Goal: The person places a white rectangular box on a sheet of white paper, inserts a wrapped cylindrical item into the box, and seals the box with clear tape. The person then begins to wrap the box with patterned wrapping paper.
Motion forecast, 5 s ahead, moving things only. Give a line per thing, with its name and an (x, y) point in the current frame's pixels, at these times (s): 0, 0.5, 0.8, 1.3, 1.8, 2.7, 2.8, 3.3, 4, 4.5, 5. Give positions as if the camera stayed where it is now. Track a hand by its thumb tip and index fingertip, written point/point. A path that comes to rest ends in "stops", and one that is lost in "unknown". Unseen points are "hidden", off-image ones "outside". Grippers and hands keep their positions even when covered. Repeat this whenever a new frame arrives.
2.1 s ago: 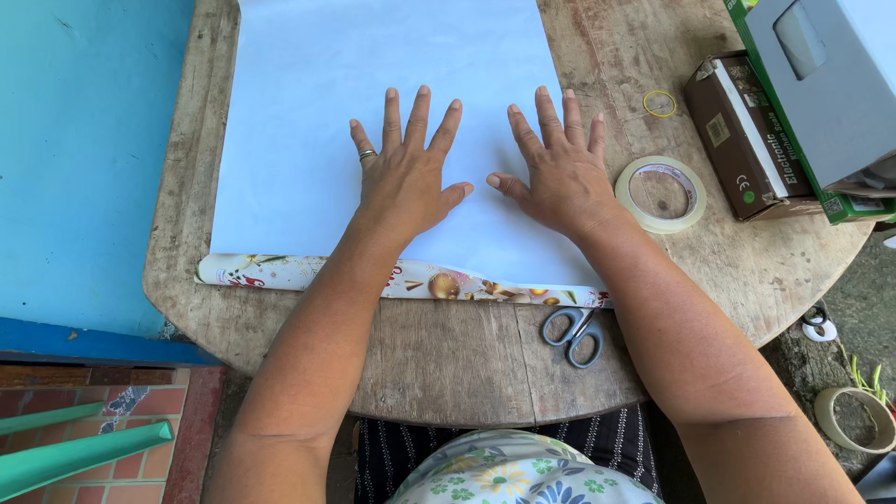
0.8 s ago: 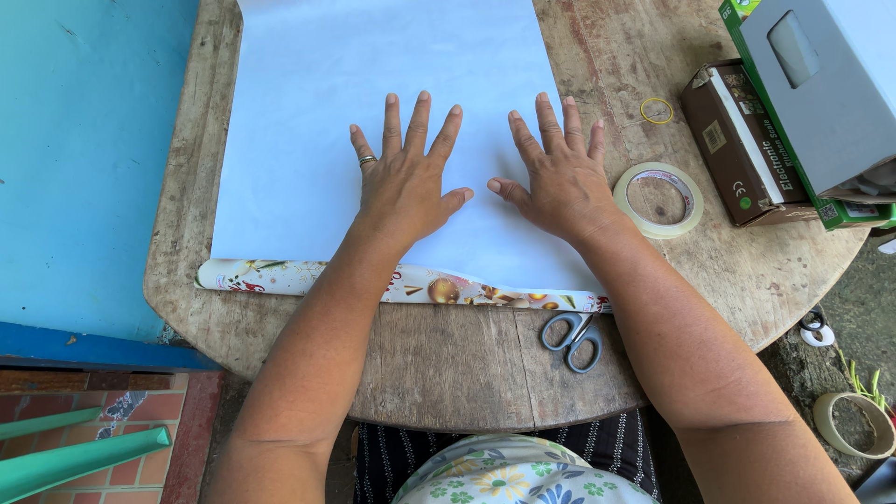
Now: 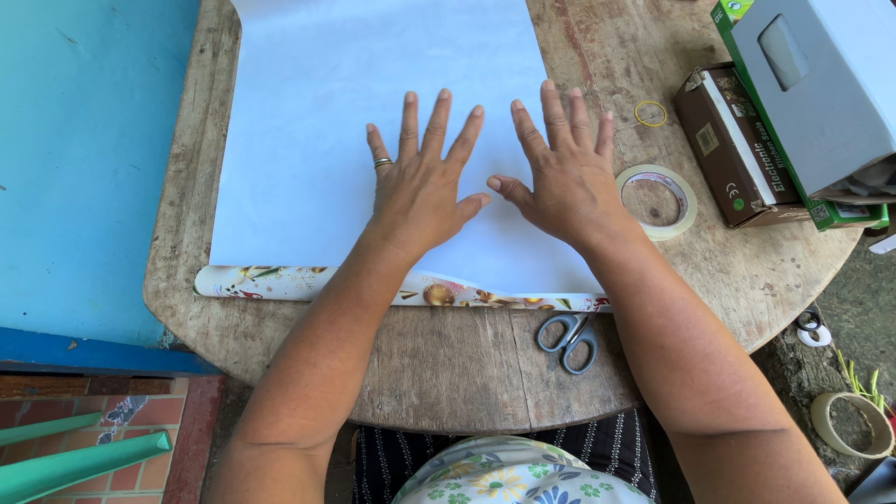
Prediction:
white rectangular box with window: (819, 95) (819, 95) (819, 95) (828, 87) (834, 72) (416, 111) (406, 111) (397, 125) (392, 135) (385, 137) (385, 140)
left hand: (491, 206)/(483, 113) (582, 212)/(614, 108) (649, 212)/(708, 102) (697, 220)/(773, 116) (654, 203)/(720, 84) (481, 192)/(512, 123) (470, 189)/(499, 133) (464, 188)/(478, 169) (457, 199)/(484, 139) (446, 192)/(476, 124) (453, 182)/(491, 144)
right hand: (488, 185)/(517, 107) (622, 175)/(680, 78) (747, 167)/(858, 69) (816, 151)/outside (819, 134)/outside (503, 158)/(531, 47) (515, 147)/(530, 56) (549, 144)/(527, 145) (519, 151)/(508, 133) (497, 160)/(498, 140) (508, 149)/(516, 148)

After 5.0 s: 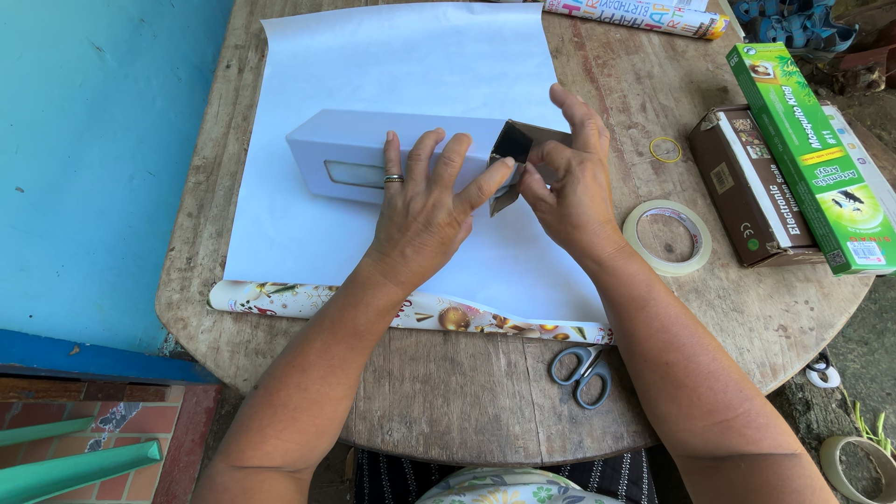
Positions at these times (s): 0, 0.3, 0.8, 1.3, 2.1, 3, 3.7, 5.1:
white rectangular box with window: (406, 158) (397, 152) (377, 149) (381, 147) (380, 156) (378, 169) stops
white bottle in plastic wrap: (510, 178) (502, 172) (513, 169) (518, 161) (651, 101) (533, 92) (567, 105) (521, 177)
left hand: (469, 202)/(512, 168) (447, 190)/(496, 150) (427, 183)/(475, 144) (437, 187)/(477, 138) (426, 197)/(471, 141) (455, 156)/(421, 113) (481, 187)/(458, 160) (485, 259)/(474, 147)
right hand: (525, 173)/(533, 173) (561, 154)/(561, 161) (580, 136)/(595, 110) (541, 187)/(555, 127) (732, 108)/(811, 29) (628, 123)/(592, 78) (524, 204)/(501, 149) (591, 145)/(610, 62)

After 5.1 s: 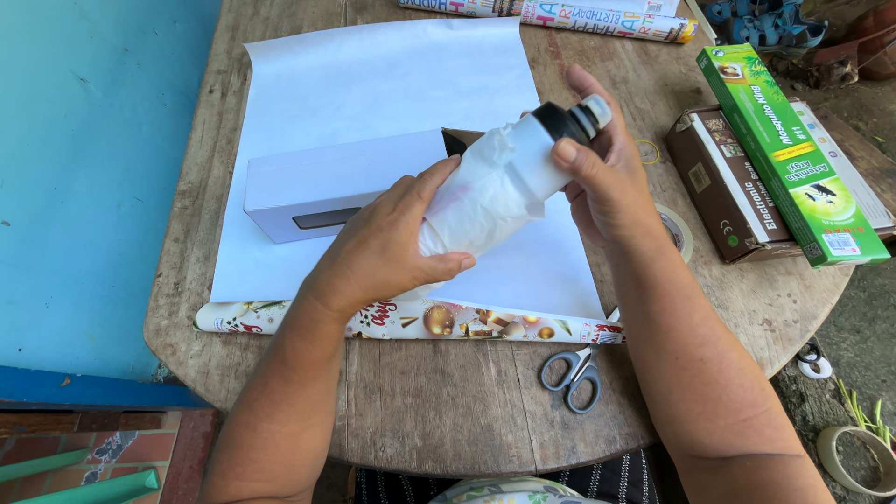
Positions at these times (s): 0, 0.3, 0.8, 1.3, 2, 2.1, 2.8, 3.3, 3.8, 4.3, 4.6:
white bottle in plastic wrap: (497, 185) (506, 176) (501, 175) (494, 189) (464, 226) (462, 227) (464, 218) (490, 212) (480, 218) (490, 232) (489, 235)
left hand: (467, 268)/(450, 158) (442, 264)/(432, 171) (437, 266)/(428, 170) (518, 245)/(492, 117) (511, 209)/(489, 106) (516, 200)/(495, 104) (532, 118)/(518, 109) (539, 136)/(537, 75) (534, 163)/(530, 107) (562, 191)/(567, 105) (570, 190)/(552, 105)
right hand: (561, 151)/(577, 69) (625, 111)/(622, 64) (637, 111)/(622, 70) (569, 128)/(557, 124) (536, 145)/(537, 115) (535, 147)/(536, 120) (519, 163)/(548, 100) (581, 114)/(557, 108) (576, 138)/(564, 96) (574, 120)/(576, 119) (577, 120)/(574, 116)

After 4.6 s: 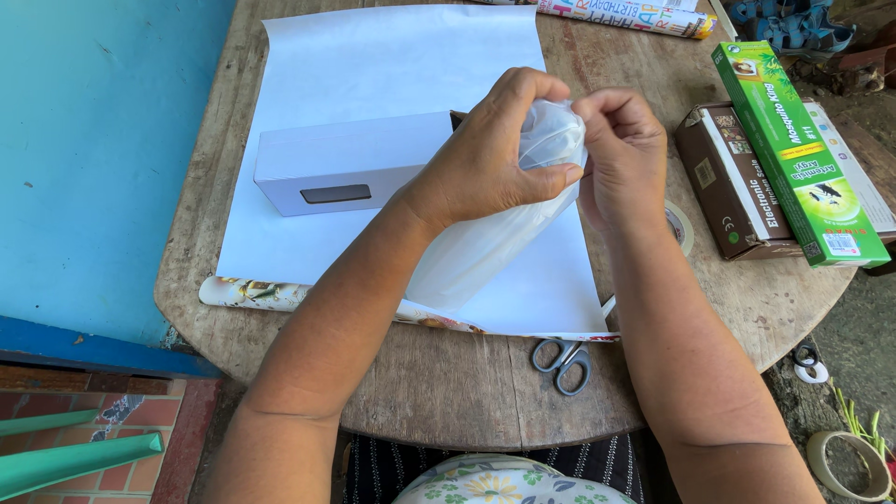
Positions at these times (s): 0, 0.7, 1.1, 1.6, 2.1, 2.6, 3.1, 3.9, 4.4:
white rectangular box with window: (357, 164) (357, 164) (370, 167) (370, 165) (373, 143) (371, 129) (380, 124) (414, 129) (432, 131)
white bottle in plastic wrap: (493, 220) (502, 207) (535, 197) (559, 163) (565, 117) (555, 103) (517, 114) (520, 131) hidden
left hand: (576, 177)/(563, 90) (473, 126)/(487, 103) (457, 182)/(468, 152) (467, 142)/(460, 109) (448, 111)/(458, 91) (444, 71)/(455, 39) (451, 97)/(464, 58) (481, 118)/(492, 76) (506, 128)/(517, 92)
right hand: (587, 107)/(585, 103) (563, 164)/(564, 105) (611, 139)/(602, 110) (636, 121)/(623, 111) (657, 96)/(647, 93) (600, 109)/(667, 58) (539, 128)/(586, 92) (502, 158)/(552, 120) (488, 173)/(508, 118)

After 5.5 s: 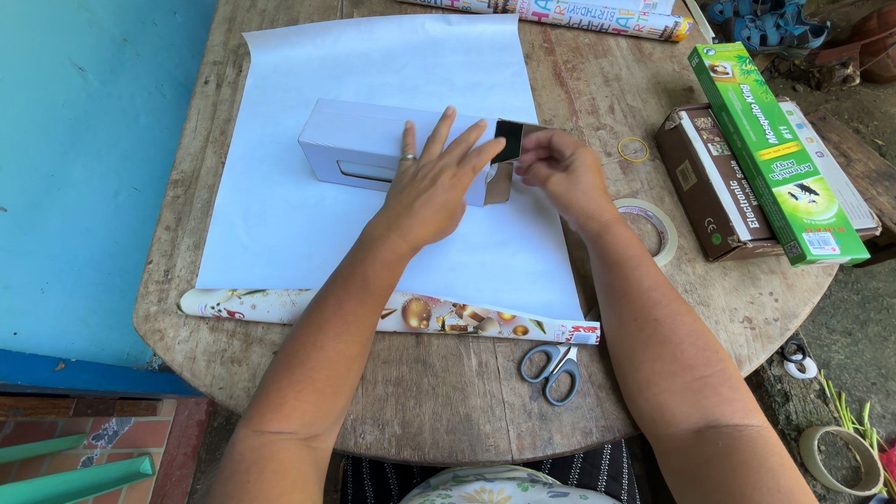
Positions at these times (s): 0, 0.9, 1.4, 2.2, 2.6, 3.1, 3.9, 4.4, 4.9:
white rectangular box with window: (403, 150) (400, 151) (395, 144) (396, 145) (392, 145) (387, 136) (384, 136) (384, 132) (394, 139)
left hand: (454, 196)/(497, 140) (499, 211)/(492, 164) (482, 172)/(486, 157) (480, 208)/(494, 129) (476, 202)/(484, 118) (480, 187)/(484, 101) (487, 182)/(477, 94) (484, 179)/(478, 92) (485, 192)/(499, 144)
right hand: (524, 171)/(525, 143) (539, 161)/(533, 138) (541, 141)/(536, 125) (499, 171)/(508, 137) (487, 173)/(504, 143) (495, 159)/(500, 143) (492, 159)/(497, 147) (489, 168)/(481, 151) (500, 178)/(495, 166)

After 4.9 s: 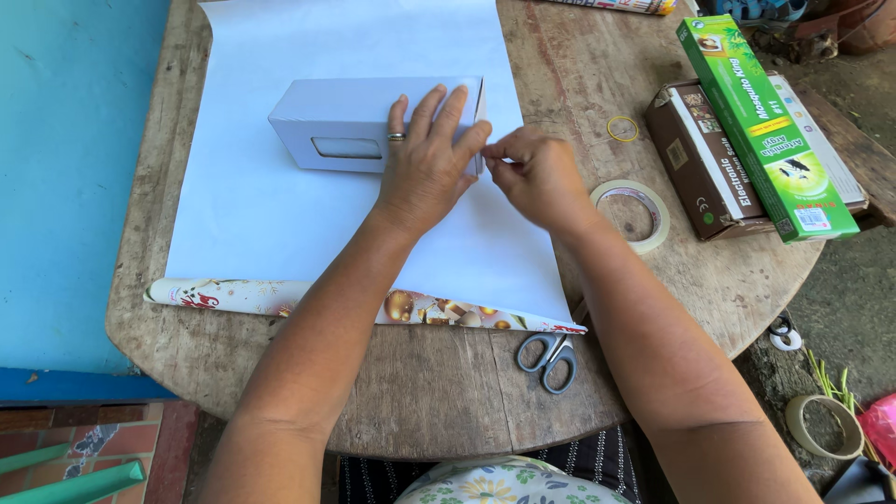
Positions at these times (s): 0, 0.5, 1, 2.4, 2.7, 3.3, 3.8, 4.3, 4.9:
white rectangular box with window: (378, 125) (401, 139) (386, 142) stops
roll of clear tape: (627, 217) (625, 224) (602, 211) (481, 199) (488, 206) (484, 201) (498, 158) (513, 159) (508, 181)
left hand: (476, 179)/(489, 128) (486, 203)/(510, 157) (515, 195)/(526, 151) (465, 188)/(472, 170) (481, 204)/(482, 181) (476, 189)/(483, 164) (483, 170)/(449, 124) (511, 201)/(517, 171) (493, 197)/(488, 207)
right hand: (491, 164)/(486, 151) (594, 219)/(603, 188) (593, 237)/(594, 186) (525, 209)/(498, 151) (525, 206)/(496, 148) (537, 207)/(512, 122) (534, 173)/(549, 100) (532, 172)/(546, 116) (514, 192)/(515, 157)

